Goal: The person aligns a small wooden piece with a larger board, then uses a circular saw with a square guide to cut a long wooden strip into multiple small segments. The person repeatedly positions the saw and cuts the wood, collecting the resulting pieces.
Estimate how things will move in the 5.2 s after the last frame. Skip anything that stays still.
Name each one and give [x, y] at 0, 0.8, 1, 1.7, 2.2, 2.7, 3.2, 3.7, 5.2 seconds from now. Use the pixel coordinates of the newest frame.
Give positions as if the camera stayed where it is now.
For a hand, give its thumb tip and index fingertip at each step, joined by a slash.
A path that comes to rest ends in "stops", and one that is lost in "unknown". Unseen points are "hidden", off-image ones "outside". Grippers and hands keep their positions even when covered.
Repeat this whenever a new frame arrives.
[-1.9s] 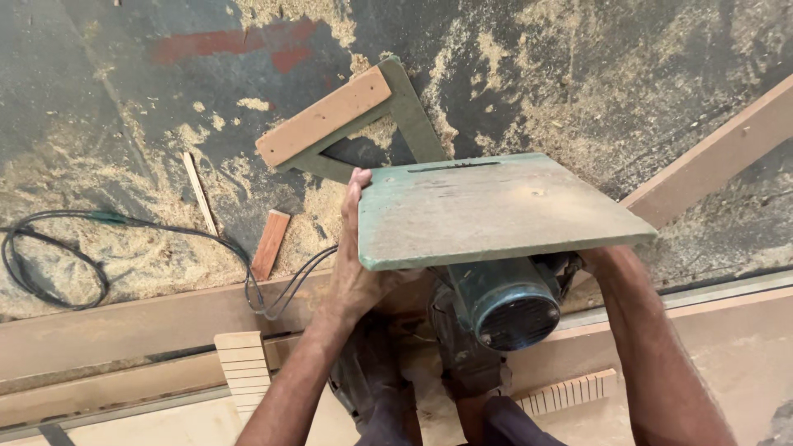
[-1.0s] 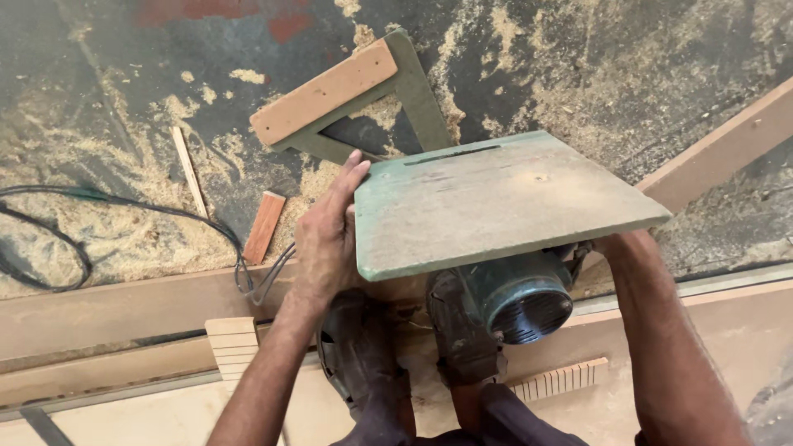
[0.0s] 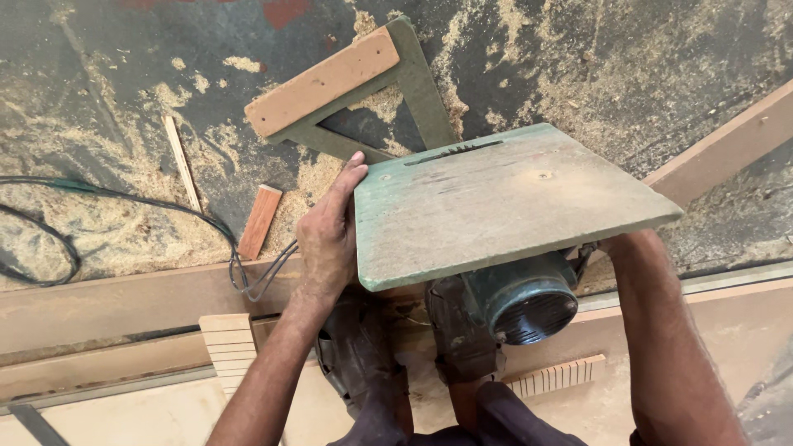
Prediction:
circular saw with green base plate: [512, 235] [510, 239] [509, 244] [508, 255] [510, 256] [512, 248] [510, 238] [511, 235] [513, 232]
small pinkish wooden block: [259, 222] [444, 136] [461, 142] [449, 151] [445, 152] [445, 155] [461, 152] [465, 152] [448, 169]
left hand: [357, 194]/[358, 164] [422, 151]/[431, 131] [443, 155]/[451, 143] [458, 149]/[454, 142] [457, 154]/[454, 142] [463, 155]/[453, 145] [476, 155]/[463, 143] [481, 144]/[465, 139] [363, 185]/[373, 162]
right hand: [588, 181]/[577, 171] [595, 184]/[581, 177] [600, 181]/[584, 175] [607, 188]/[591, 177] [606, 204]/[593, 192] [602, 199]/[588, 186] [589, 189]/[581, 178] [586, 188]/[579, 177] [585, 183]/[578, 174]

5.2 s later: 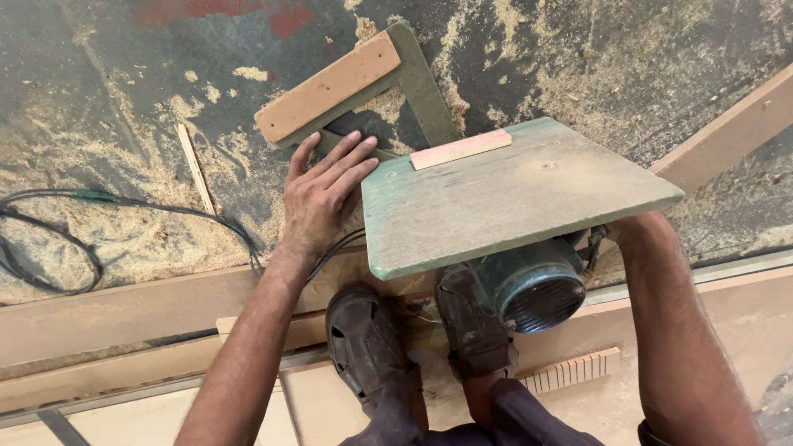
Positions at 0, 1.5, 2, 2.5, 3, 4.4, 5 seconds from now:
circular saw with green base plate: [518, 225] [516, 218] [488, 234] [463, 288] [459, 288] [455, 226] [460, 235]
left hand: [367, 185]/[376, 162] [446, 278]/[418, 248] [471, 296]/[424, 261] [475, 334]/[462, 291] [463, 299]/[451, 265] outside outside
right hand: [586, 173]/[579, 165] [577, 166]/[568, 159] [562, 183]/[542, 175] [564, 303]/[551, 273] [579, 312]/[546, 288] [517, 210]/[535, 186] [580, 274]/[597, 250]

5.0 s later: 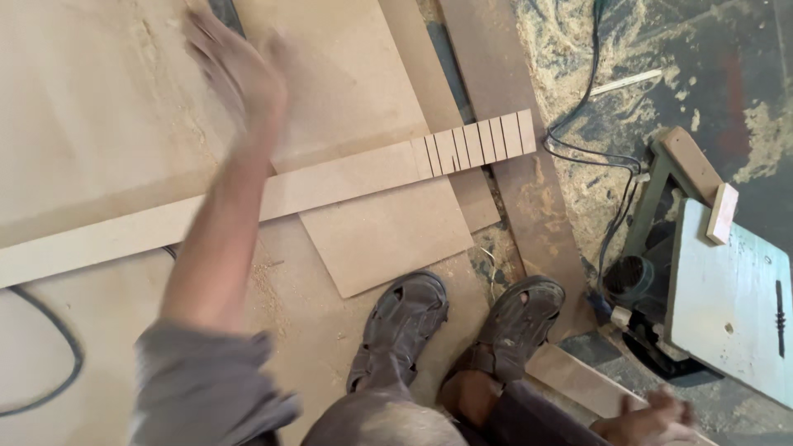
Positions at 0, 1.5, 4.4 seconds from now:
circular saw with green base plate: [719, 304] [719, 304] [530, 156]
black metal try square: [227, 15] [441, 140] [425, 160]
long wooden strip with saw cuts: [270, 198] [280, 179] [241, 193]
left hand: [281, 50]/[211, 22] [424, 167]/[402, 87] [421, 168]/[388, 102]
right hand: [662, 398]/[672, 400] [639, 381]/[621, 368] [545, 183]/[556, 158]

